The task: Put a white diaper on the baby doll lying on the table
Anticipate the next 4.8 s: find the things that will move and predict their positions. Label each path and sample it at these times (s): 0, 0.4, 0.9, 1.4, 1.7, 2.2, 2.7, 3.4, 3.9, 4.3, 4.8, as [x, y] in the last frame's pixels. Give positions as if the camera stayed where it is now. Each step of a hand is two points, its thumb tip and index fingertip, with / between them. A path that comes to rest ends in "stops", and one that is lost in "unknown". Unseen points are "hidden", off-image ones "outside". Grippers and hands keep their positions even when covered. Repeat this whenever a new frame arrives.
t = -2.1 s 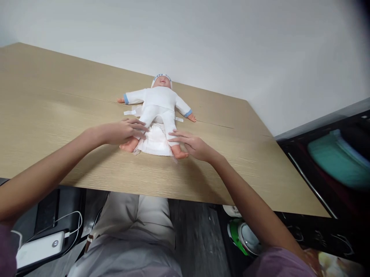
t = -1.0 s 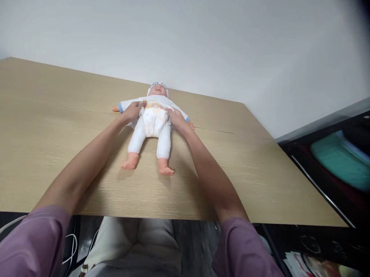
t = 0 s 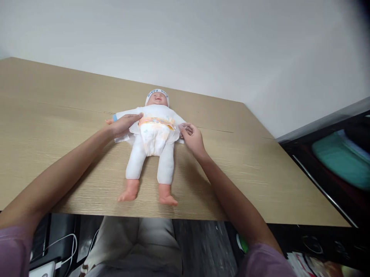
left hand: [145, 114]/[146, 125] [147, 111]/[147, 110] [175, 138]/[173, 128] [172, 138]/[177, 114] [170, 134]/[172, 106] [127, 131]/[121, 132] [125, 134]/[115, 136] [145, 120]/[139, 123] [140, 115]/[136, 115] [147, 160]/[142, 160] [152, 153]/[138, 154]
right hand: [178, 125]/[180, 127] [179, 140]/[182, 140] [182, 135]/[187, 141] [167, 128]/[169, 128] [169, 145]/[164, 128] [165, 137]/[164, 127] [139, 126]/[139, 110] [145, 119]/[144, 107] [158, 122]/[152, 117] [159, 166]/[159, 169] [155, 156]/[158, 158]

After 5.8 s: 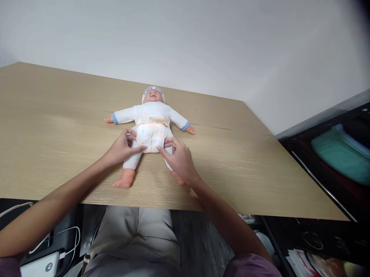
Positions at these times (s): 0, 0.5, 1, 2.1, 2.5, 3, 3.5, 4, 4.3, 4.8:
baby doll in white outfit: [152, 127] [152, 127] [152, 127] [150, 126] [152, 126] [175, 173] outside outside stops
white diaper: [151, 135] [152, 136] [152, 135] [150, 133] [152, 134] [188, 187] outside outside outside outside
left hand: [146, 148]/[135, 137] [148, 146]/[140, 146] [145, 135]/[142, 141] [129, 121]/[124, 112] [134, 118]/[128, 109] [128, 181]/[116, 164] outside outside/[105, 262] outside/[156, 275] outside/[147, 275]
right hand: [158, 147]/[164, 145] [157, 145]/[161, 148] [158, 144]/[161, 148] [182, 130]/[187, 120] [173, 121]/[178, 120] [186, 136]/[188, 136] [145, 251]/[146, 231] [159, 255]/[156, 250] [151, 244]/[153, 246] [147, 247]/[142, 239]

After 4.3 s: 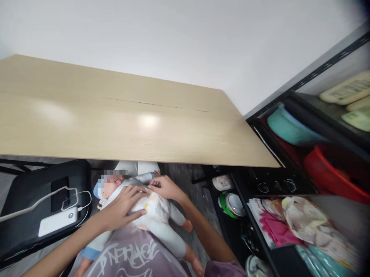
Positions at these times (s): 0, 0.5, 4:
white diaper: [151, 210] [151, 210] [151, 181]
left hand: [145, 212]/[151, 197] [145, 197]/[145, 198] [160, 211]/[162, 202]
right hand: [148, 187]/[149, 190] [145, 188]/[141, 184] [171, 187]/[173, 181]

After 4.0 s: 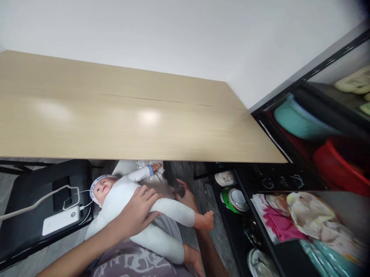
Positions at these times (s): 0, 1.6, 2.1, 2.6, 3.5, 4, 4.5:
baby doll in white outfit: [136, 212] [142, 229] [155, 201] [153, 168] [145, 112] [146, 103] [145, 106]
right hand: [172, 185]/[175, 179] [165, 206]/[151, 183] [188, 178]/[187, 169] [181, 152]/[181, 147] [167, 107]/[169, 103] [163, 100]/[167, 97] [163, 104]/[169, 102]

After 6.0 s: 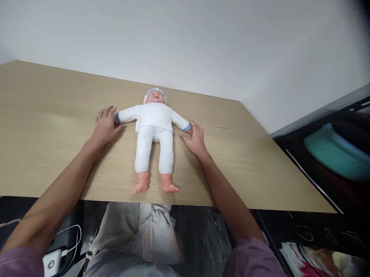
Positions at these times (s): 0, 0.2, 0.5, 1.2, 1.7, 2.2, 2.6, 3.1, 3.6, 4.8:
baby doll in white outfit: [154, 129] [154, 129] [154, 129] [154, 129] [154, 129] [154, 129] [154, 129] [155, 128] [159, 113] [154, 119]
white diaper: [160, 233] [160, 233] [154, 234] [154, 273] [154, 261] [153, 233] [152, 218] [153, 214] [153, 210] hidden
left hand: [127, 122]/[118, 108] [131, 206]/[133, 183] [142, 229]/[143, 228] outside [151, 263]/[143, 241] [121, 225]/[130, 205] [138, 169]/[169, 171] [161, 169]/[170, 165] [175, 128]/[179, 115] [168, 140]/[176, 128]
right hand: [179, 131]/[188, 119] [197, 183]/[206, 158] [172, 228]/[173, 221] outside [168, 257]/[182, 235] [140, 217]/[143, 190] [141, 216]/[143, 190] [142, 216]/[143, 188] [142, 182]/[141, 162] unknown

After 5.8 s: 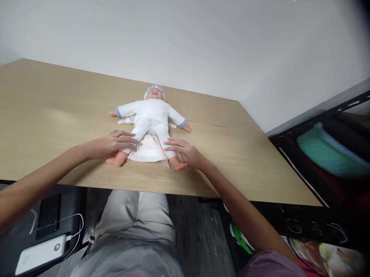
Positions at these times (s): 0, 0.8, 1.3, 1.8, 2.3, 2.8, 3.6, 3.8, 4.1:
white diaper: [149, 147] [153, 130] [153, 121] [154, 125] [150, 125] stops
left hand: [121, 149]/[137, 151] [141, 120]/[138, 123] [148, 104]/[143, 109] [158, 104]/[161, 104] [170, 122]/[168, 116] [167, 126]/[168, 116] [166, 124]/[169, 109] [152, 108]/[152, 101] [131, 118]/[126, 120]
right hand: [175, 148]/[165, 152] [168, 129]/[166, 131] [163, 108]/[165, 114] [174, 127]/[176, 124] [173, 128]/[178, 127] [174, 126]/[178, 130] [164, 125]/[161, 115] [165, 125]/[161, 114] [160, 122]/[158, 113]

